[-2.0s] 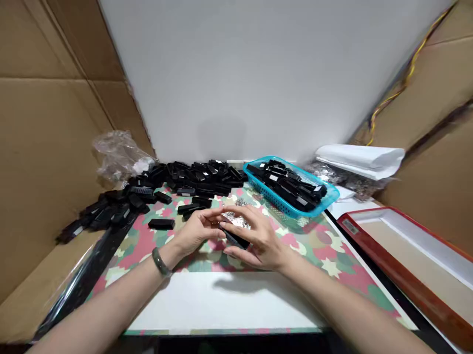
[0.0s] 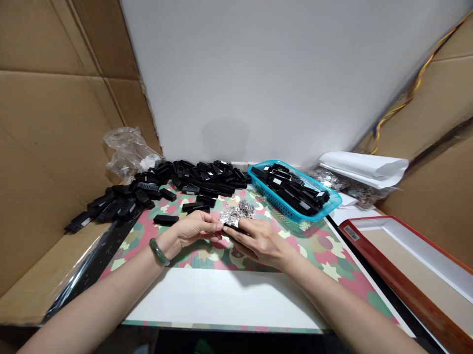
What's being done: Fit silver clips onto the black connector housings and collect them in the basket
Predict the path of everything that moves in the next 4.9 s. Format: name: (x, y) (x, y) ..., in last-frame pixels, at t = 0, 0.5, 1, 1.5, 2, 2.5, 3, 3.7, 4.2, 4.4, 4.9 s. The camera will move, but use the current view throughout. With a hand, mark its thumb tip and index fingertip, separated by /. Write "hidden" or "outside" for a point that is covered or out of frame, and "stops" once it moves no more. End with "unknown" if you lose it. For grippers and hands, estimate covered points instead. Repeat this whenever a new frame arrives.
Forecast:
black connector housing: (234, 229) (234, 232) (217, 219) (224, 223) (225, 224) (229, 219) (234, 221) (235, 213) stops
left hand: (226, 228)/(219, 231) (235, 238)/(238, 215) (223, 213)/(228, 204) (223, 214)/(228, 210) (223, 216)/(229, 211) (228, 216)/(230, 203) (229, 218)/(230, 216) (234, 222)/(232, 209) (235, 226)/(237, 216) stops
right hand: (236, 237)/(224, 229) (228, 239)/(226, 217) (239, 209)/(238, 213) (241, 209)/(241, 213) (243, 213)/(244, 215) (244, 213)/(244, 212) (240, 217)/(240, 217) (238, 212)/(237, 219) (233, 216)/(234, 225) stops

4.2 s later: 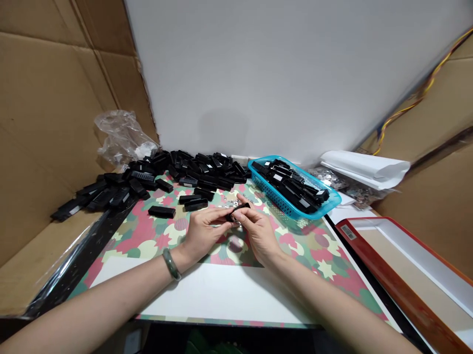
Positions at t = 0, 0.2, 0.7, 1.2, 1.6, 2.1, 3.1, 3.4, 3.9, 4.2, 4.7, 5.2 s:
black connector housing: (237, 210) (237, 210) (237, 210) (234, 212) (236, 210) (237, 212) (236, 226) (233, 229) (233, 228) (233, 228) (233, 221) (234, 221)
left hand: (234, 220)/(237, 211) (234, 220)/(237, 212) (233, 219)/(237, 213) (235, 219)/(234, 205) (227, 209)/(232, 210) (229, 210)/(231, 213) (230, 225)/(236, 218) (230, 227)/(234, 225) (230, 230)/(234, 222) (224, 225)/(232, 213) (223, 220)/(222, 198) (225, 218)/(220, 198)
right hand: (233, 211)/(233, 220) (232, 212)/(232, 220) (232, 212)/(230, 219) (242, 210)/(239, 211) (239, 217)/(232, 217) (238, 218)/(231, 216) (233, 233)/(226, 221) (231, 238)/(225, 223) (232, 236)/(224, 225) (232, 236)/(223, 224) (236, 226)/(232, 219) (234, 225)/(231, 218)

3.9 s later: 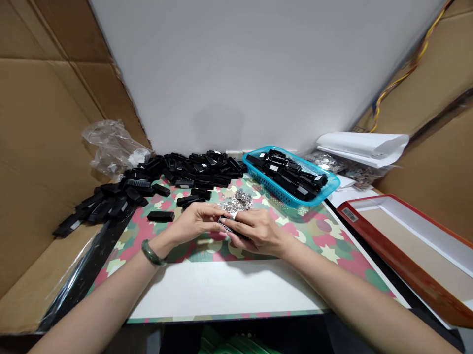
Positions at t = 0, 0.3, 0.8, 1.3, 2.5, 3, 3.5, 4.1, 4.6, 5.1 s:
black connector housing: (231, 224) (230, 224) (231, 218) (232, 217) (230, 212) (308, 160) hidden hidden hidden hidden
black connector housing: hidden hidden hidden hidden hidden (202, 198) (196, 199) (209, 198) (217, 195) (217, 195)
left hand: (228, 226)/(231, 219) (220, 222)/(229, 210) (221, 218)/(218, 195) (222, 216)/(217, 196) (218, 204)/(215, 194) (205, 203)/(208, 192) (205, 203)/(202, 205) (212, 198)/(208, 203) (208, 196)/(205, 199) (208, 194)/(211, 195)
right hand: (230, 232)/(221, 222) (230, 233)/(220, 222) (234, 222)/(229, 215) (233, 221)/(229, 214) (229, 219)/(228, 211) (297, 157)/(282, 163) (239, 207)/(240, 209) (240, 206)/(239, 208) (234, 203)/(233, 206) (236, 199)/(236, 204)

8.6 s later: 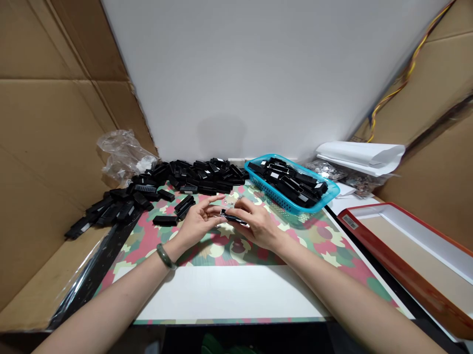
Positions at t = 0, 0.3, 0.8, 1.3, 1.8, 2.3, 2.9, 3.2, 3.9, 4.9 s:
black connector housing: (235, 217) (234, 217) (233, 223) (233, 217) (230, 221) (231, 223) (232, 219) (232, 221) (219, 219) (205, 199)
left hand: (227, 218)/(225, 197) (228, 220)/(229, 210) (226, 222)/(228, 213) (223, 219)/(229, 212) (222, 218)/(222, 207) (221, 219)/(217, 209) (220, 212)/(218, 209) (220, 215)/(216, 208) (222, 210)/(227, 214) (204, 193)/(208, 187)
right hand: (232, 220)/(223, 214) (233, 223)/(221, 217) (232, 228)/(221, 223) (233, 225)/(220, 219) (230, 225)/(224, 216) (229, 225)/(226, 218) (230, 223)/(226, 215) (228, 225)/(224, 217) (225, 224)/(224, 201) (224, 216)/(224, 221)

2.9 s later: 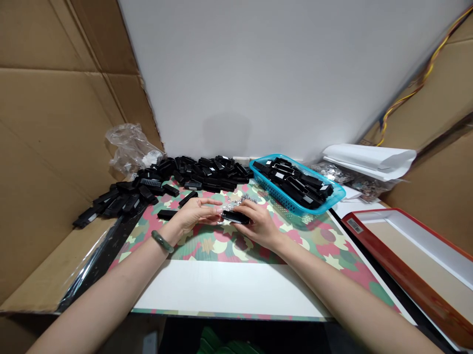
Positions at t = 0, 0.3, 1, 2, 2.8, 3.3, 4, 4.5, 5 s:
black connector housing: (236, 216) (236, 218) (223, 216) (210, 195) (220, 204) (228, 218) (233, 223) (236, 217) (235, 218)
small silver clip: hidden hidden hidden hidden (236, 197) (231, 203) (229, 208) hidden hidden
left hand: (224, 209)/(222, 206) (225, 212)/(221, 205) (227, 207)/(231, 211) (210, 189)/(213, 183) (217, 198)/(223, 192) (227, 210)/(234, 204) (230, 216)/(235, 207) (227, 217)/(228, 203) (227, 216)/(228, 203)
right hand: (234, 220)/(230, 212) (232, 222)/(229, 214) (230, 221)/(229, 198) (228, 214)/(227, 218) (238, 196)/(238, 199) (234, 201)/(234, 206) (233, 206)/(232, 209) (228, 220)/(223, 210) (230, 218)/(221, 208)

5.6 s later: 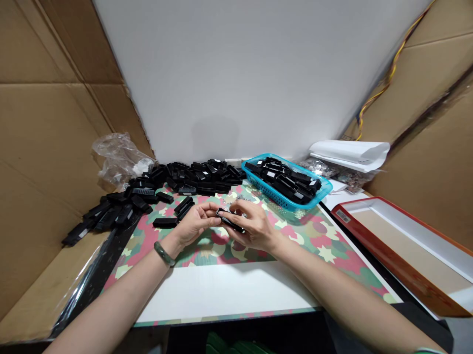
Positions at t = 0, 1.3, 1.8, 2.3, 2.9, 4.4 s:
black connector housing: (231, 221) (230, 223) (229, 223) (234, 210) (232, 210) (228, 211)
left hand: (223, 220)/(221, 210) (217, 217)/(222, 211) (217, 219)/(219, 208) (216, 203)/(217, 201) (224, 212)/(218, 209) (217, 204)/(214, 198)
right hand: (227, 223)/(217, 215) (228, 226)/(217, 221) (225, 228)/(215, 223) (231, 210)/(224, 208) (230, 208)/(229, 216) (227, 217)/(228, 206)

